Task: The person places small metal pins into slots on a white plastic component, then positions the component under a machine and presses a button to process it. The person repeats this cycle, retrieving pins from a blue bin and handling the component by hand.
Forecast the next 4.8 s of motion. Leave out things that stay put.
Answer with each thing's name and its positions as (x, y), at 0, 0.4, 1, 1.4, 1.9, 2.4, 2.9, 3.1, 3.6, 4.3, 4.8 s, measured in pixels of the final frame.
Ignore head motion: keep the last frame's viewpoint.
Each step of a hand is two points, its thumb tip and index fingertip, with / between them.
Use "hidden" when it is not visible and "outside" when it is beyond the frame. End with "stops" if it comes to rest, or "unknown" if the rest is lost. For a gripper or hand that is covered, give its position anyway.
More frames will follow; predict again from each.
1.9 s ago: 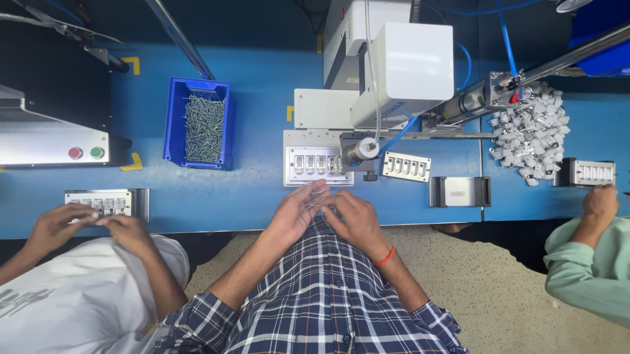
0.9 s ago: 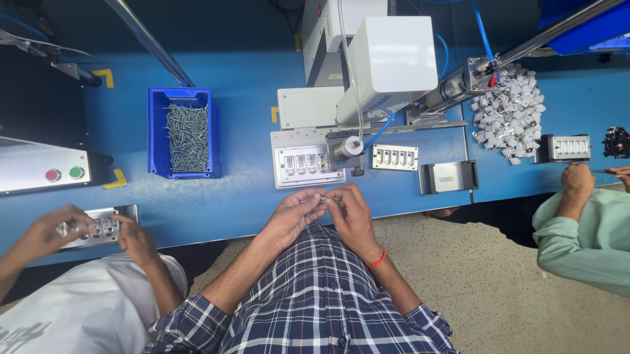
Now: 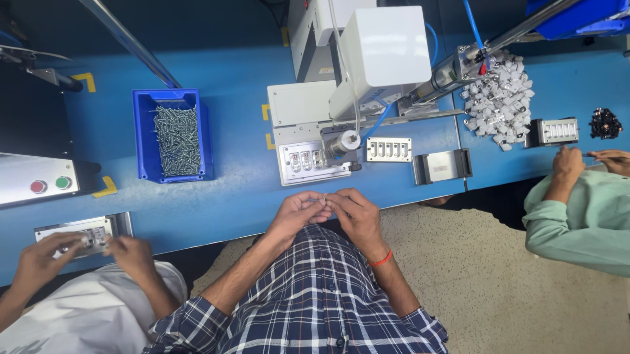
handful of metal pins: (317, 203) (331, 203) (333, 206) (323, 211) (322, 205) (323, 201) (338, 196) (338, 193) (327, 197) (323, 200) (339, 194)
left hand: (322, 201)/(328, 201) (331, 196)/(338, 197) (333, 193)/(339, 192) (325, 199)/(325, 192) (326, 196)/(328, 191) (329, 193)/(333, 189) (343, 194)/(346, 195) (339, 186)/(342, 185) (330, 185)/(339, 191) (325, 189)/(335, 194) (342, 187)/(349, 195)
right hand: (329, 203)/(327, 196) (343, 204)/(344, 199) (372, 168)/(374, 165) (358, 152)/(360, 147) (354, 152)/(350, 144) (356, 152)/(357, 147) (352, 193)/(346, 186) (351, 191)/(348, 183) (364, 153)/(365, 147) (358, 152)/(359, 146) (361, 193)/(356, 182)

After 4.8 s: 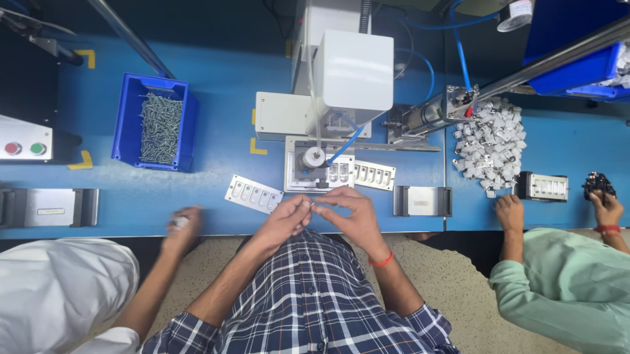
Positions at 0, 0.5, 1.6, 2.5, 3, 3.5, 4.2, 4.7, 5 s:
handful of metal pins: (303, 208) (295, 211) (264, 221) (243, 221) (258, 203) (255, 207) (240, 205) (246, 196) (240, 198)
left hand: (307, 202)/(313, 212) (299, 201)/(307, 200) (264, 206)/(277, 203) (246, 210)/(256, 206) (262, 188)/(270, 195) (253, 192)/(257, 190) (243, 197)/(248, 187) (247, 183)/(251, 173) (238, 187)/(244, 177)
right hand: (320, 211)/(317, 200) (333, 178)/(336, 172) (315, 176)/(316, 167) (277, 167)/(279, 163) (259, 200)/(255, 190) (268, 169)/(270, 163) (266, 168)/(266, 162) (245, 195)/(242, 186) (256, 172)/(257, 167)

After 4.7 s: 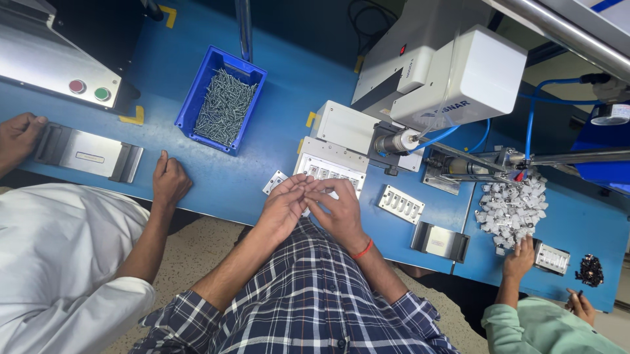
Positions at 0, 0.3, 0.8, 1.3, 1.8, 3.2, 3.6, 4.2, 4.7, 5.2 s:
white five-slot tray with parts: (331, 176) (331, 176) (331, 176) (331, 176) (327, 177) (204, 171) stops
white five-slot tray: (283, 189) (283, 189) (283, 189) (283, 189) (283, 189) (288, 193) (323, 192) (367, 191) stops
white five-slot tray: (402, 205) (402, 205) (402, 205) (402, 205) (402, 205) (402, 205) (402, 205) (402, 205) (421, 199) (454, 212)
left hand: (301, 187)/(306, 177) (292, 188)/(299, 179) (271, 193)/(275, 188) (273, 198)/(278, 198) (261, 201)/(268, 206) (221, 225)/(232, 223) (259, 213)/(265, 207) (278, 207)/(282, 201) (285, 212)/(287, 208) (291, 213)/(293, 209)
right hand: (307, 201)/(308, 192) (322, 181)/(324, 177) (315, 173)/(319, 167) (319, 175)/(320, 166) (319, 181)/(333, 160) (267, 222)/(259, 201) (330, 206)/(331, 180) (385, 218)/(385, 182) (432, 200)/(428, 183) (371, 210)/(381, 178)

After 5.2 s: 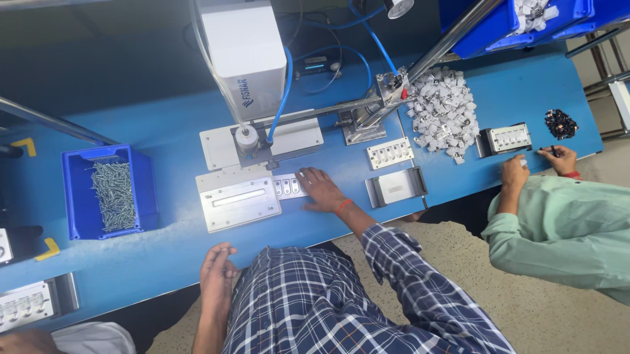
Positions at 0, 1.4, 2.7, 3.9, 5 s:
white five-slot tray: (293, 186) (350, 162) stops
white five-slot tray with parts: (510, 138) (510, 138) (510, 138) (510, 138) (258, 207)
handful of metal pins: hidden (104, 206) (104, 216) (103, 216) (138, 241)
left hand: (224, 250)/(227, 245) (117, 189)/(103, 190) (99, 194)/(108, 186) (118, 184)/(101, 183) (121, 216)/(126, 211)
right hand: (305, 201)/(294, 169) (295, 248)/(304, 194) (295, 249)/(305, 195) (326, 226)/(327, 192) (267, 225)/(251, 191)

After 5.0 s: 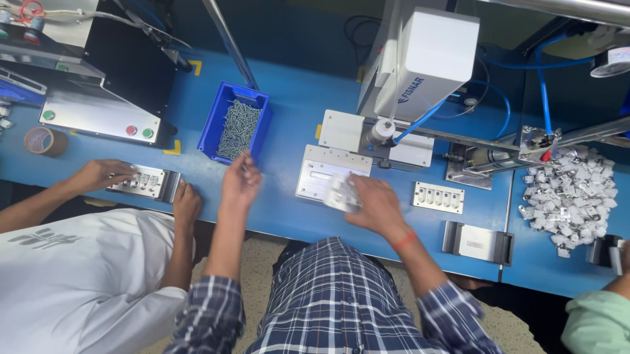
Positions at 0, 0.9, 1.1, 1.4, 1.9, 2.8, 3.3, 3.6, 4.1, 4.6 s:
white five-slot tray with parts: (345, 195) (328, 181) (331, 182) (338, 184) stops
handful of metal pins: (245, 174) (295, 217) (302, 219) (301, 231) (294, 235) (322, 225) (324, 220) (321, 217) (321, 213) (322, 220)
left hand: (244, 148)/(248, 146) (292, 205)/(299, 203) (298, 207)/(304, 206) (298, 220)/(302, 218) (292, 221)/(297, 218) (328, 208)/(336, 208) (323, 202)/(333, 201) (315, 198)/(324, 197) (315, 197)/(324, 192) (326, 208)/(330, 206)
right hand: (351, 213)/(352, 178) (329, 205)/(329, 163) (329, 203)/(328, 162) (390, 181)/(395, 172) (425, 88)/(433, 64) (357, 214)/(357, 210) (334, 219)/(337, 208) (324, 232)/(327, 220) (329, 226)/(330, 214) (349, 219)/(349, 211)

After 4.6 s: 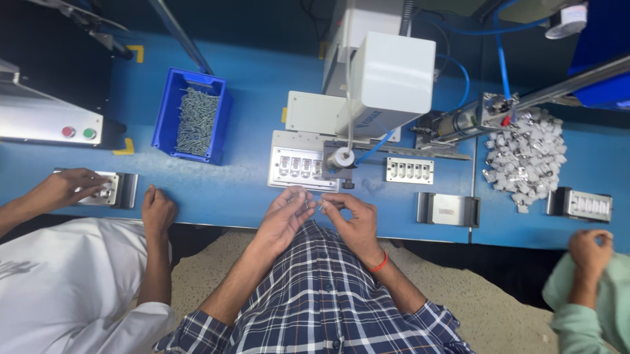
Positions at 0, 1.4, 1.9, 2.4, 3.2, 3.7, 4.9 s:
handful of metal pins: (298, 207) (287, 200) (298, 207) (294, 216) (292, 222) (308, 216) (316, 214)
left hand: (301, 195)/(305, 192) (291, 196)/(297, 189) (302, 201)/(307, 197) (305, 209)/(308, 201) (309, 216)/(311, 208) (328, 219)/(327, 207) (328, 211)/(332, 213)
right hand: (325, 204)/(325, 196) (329, 209)/(330, 201) (338, 210)/(337, 202) (366, 172)/(368, 169) (358, 171)/(359, 166) (336, 215)/(336, 209) (345, 211)/(343, 201)

